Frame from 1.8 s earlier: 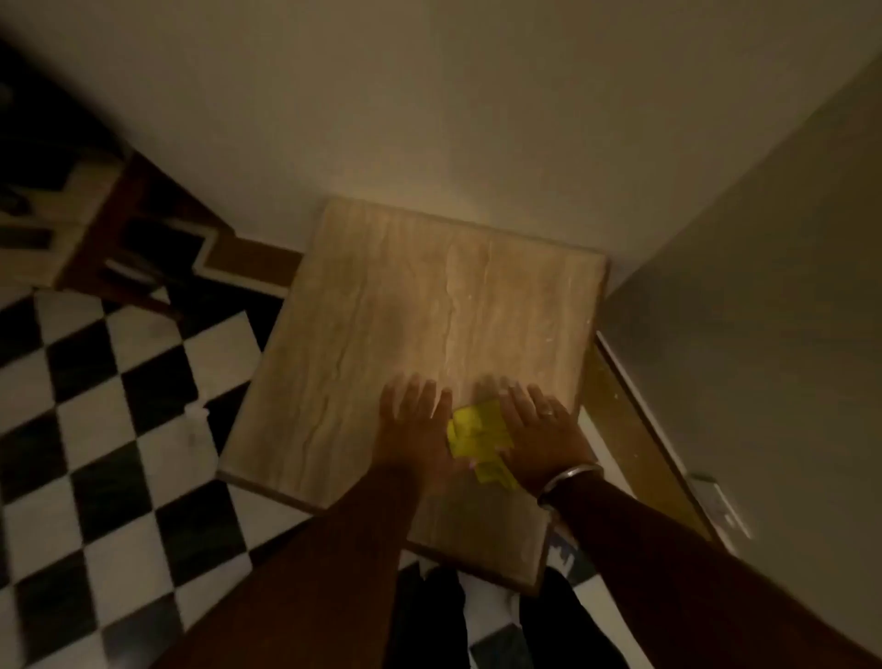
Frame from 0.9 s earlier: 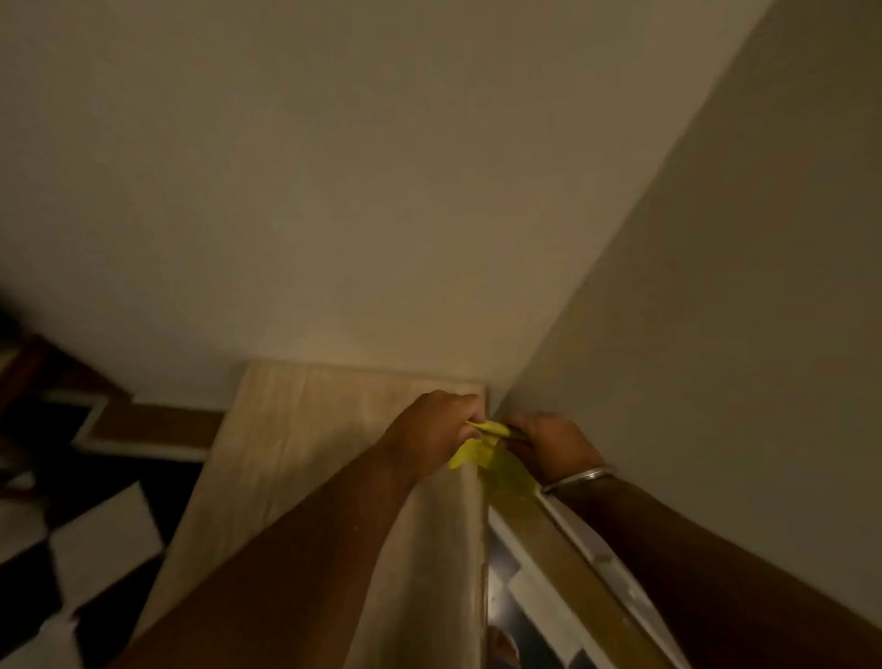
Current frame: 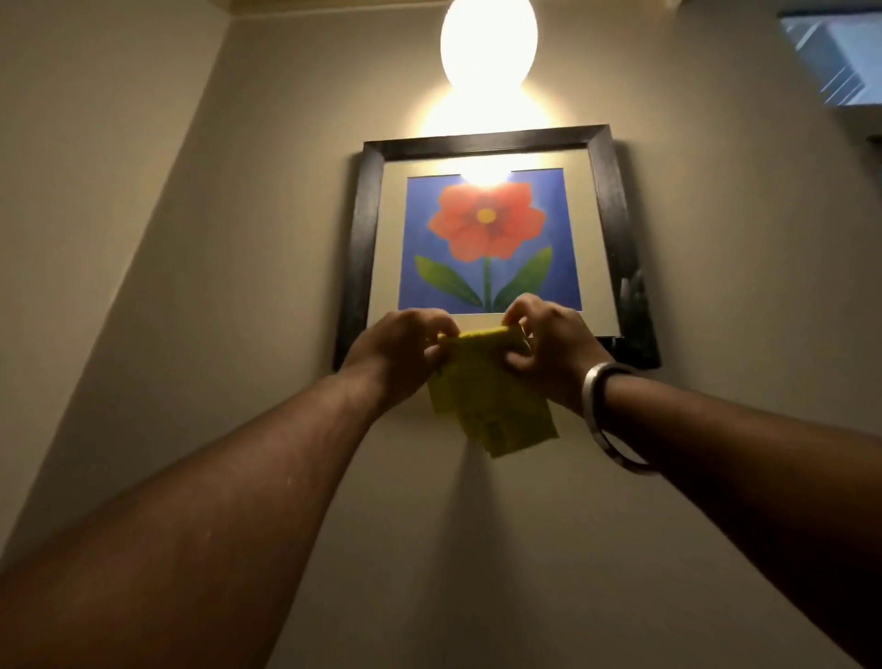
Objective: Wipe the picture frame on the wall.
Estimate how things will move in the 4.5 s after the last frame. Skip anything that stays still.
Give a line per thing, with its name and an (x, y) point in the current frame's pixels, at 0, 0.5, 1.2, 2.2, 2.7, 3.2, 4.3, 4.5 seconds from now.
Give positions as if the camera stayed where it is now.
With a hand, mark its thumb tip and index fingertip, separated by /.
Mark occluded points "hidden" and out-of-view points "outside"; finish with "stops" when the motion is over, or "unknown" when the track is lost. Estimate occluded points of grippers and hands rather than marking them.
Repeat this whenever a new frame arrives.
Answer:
yellow cloth: (491, 386) (482, 357) (584, 362) (587, 364) (535, 371) (492, 371) (474, 345) (577, 288)
left hand: (448, 347)/(457, 340) (407, 334)/(396, 293) (386, 343)/(374, 291) (388, 344)/(383, 291) (387, 344)/(384, 292) (388, 344)/(384, 293) (386, 345)/(387, 297) (387, 345)/(389, 298)
right hand: (504, 354)/(510, 327) (476, 369)/(482, 342) (555, 377)/(570, 327) (579, 362)/(581, 346) (516, 370)/(520, 361) (481, 373)/(485, 354) (467, 351)/(462, 313) (558, 296)/(561, 258)

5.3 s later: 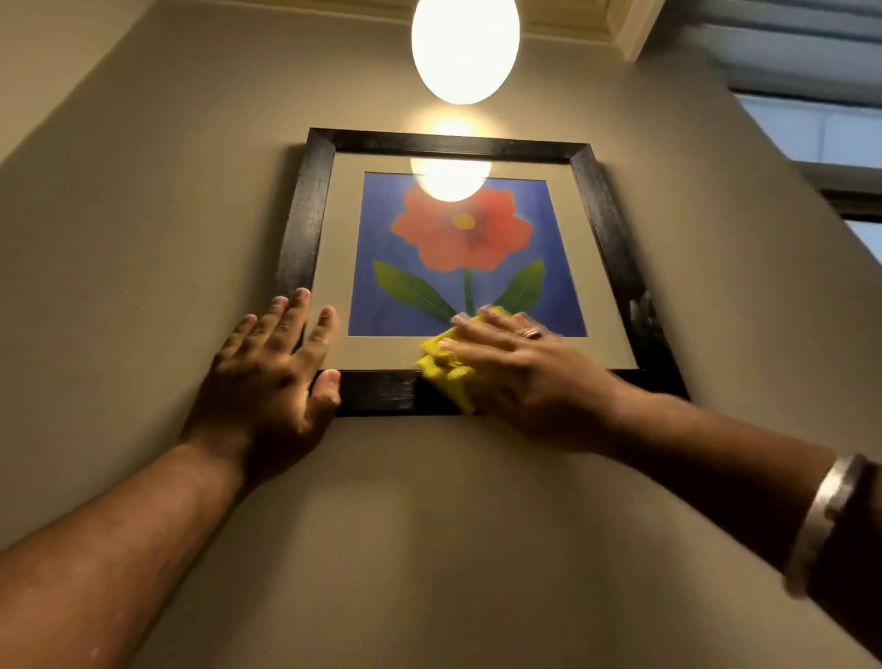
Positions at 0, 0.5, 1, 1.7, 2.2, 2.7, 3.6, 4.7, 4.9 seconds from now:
yellow cloth: (469, 359) (650, 381) (635, 366) (630, 336) (584, 213) (647, 351) (613, 293) (641, 380) (608, 387)
left hand: (332, 374)/(328, 311) (423, 368)/(336, 278) (450, 372)/(445, 295) (528, 398)/(522, 308) (521, 400)/(512, 310) (525, 400)/(513, 308) (521, 400)/(511, 309) (350, 372)/(334, 277) (306, 385)/(295, 298)
right hand: (495, 369)/(469, 322) (656, 401)/(632, 333) (634, 378)/(617, 318) (629, 363)/(617, 298) (576, 212)/(578, 174) (647, 335)/(629, 284) (626, 283)/(615, 237) (644, 412)/(618, 346) (562, 407)/(570, 345)

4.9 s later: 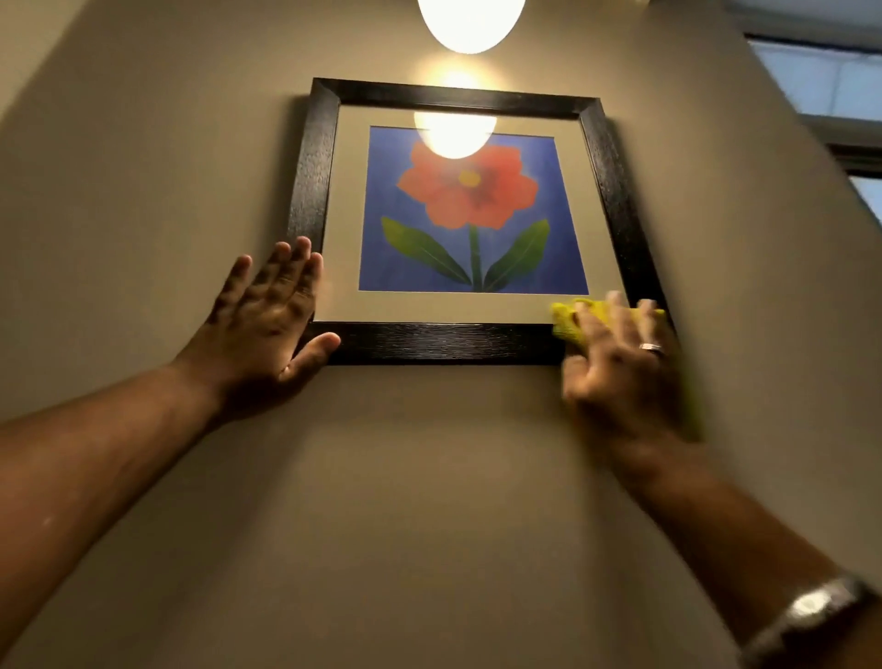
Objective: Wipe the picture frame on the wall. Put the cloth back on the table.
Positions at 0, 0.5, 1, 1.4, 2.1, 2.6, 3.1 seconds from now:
yellow cloth: (613, 338) (627, 323) (621, 244) (610, 335) hidden hidden hidden
left hand: (331, 338)/(315, 256) (328, 335)/(319, 256) (324, 336)/(322, 262) (311, 343)/(318, 267) unknown
right hand: (570, 356)/(578, 299) (590, 344)/(604, 302) (626, 237)/(623, 194) (592, 407)/(564, 314) unknown

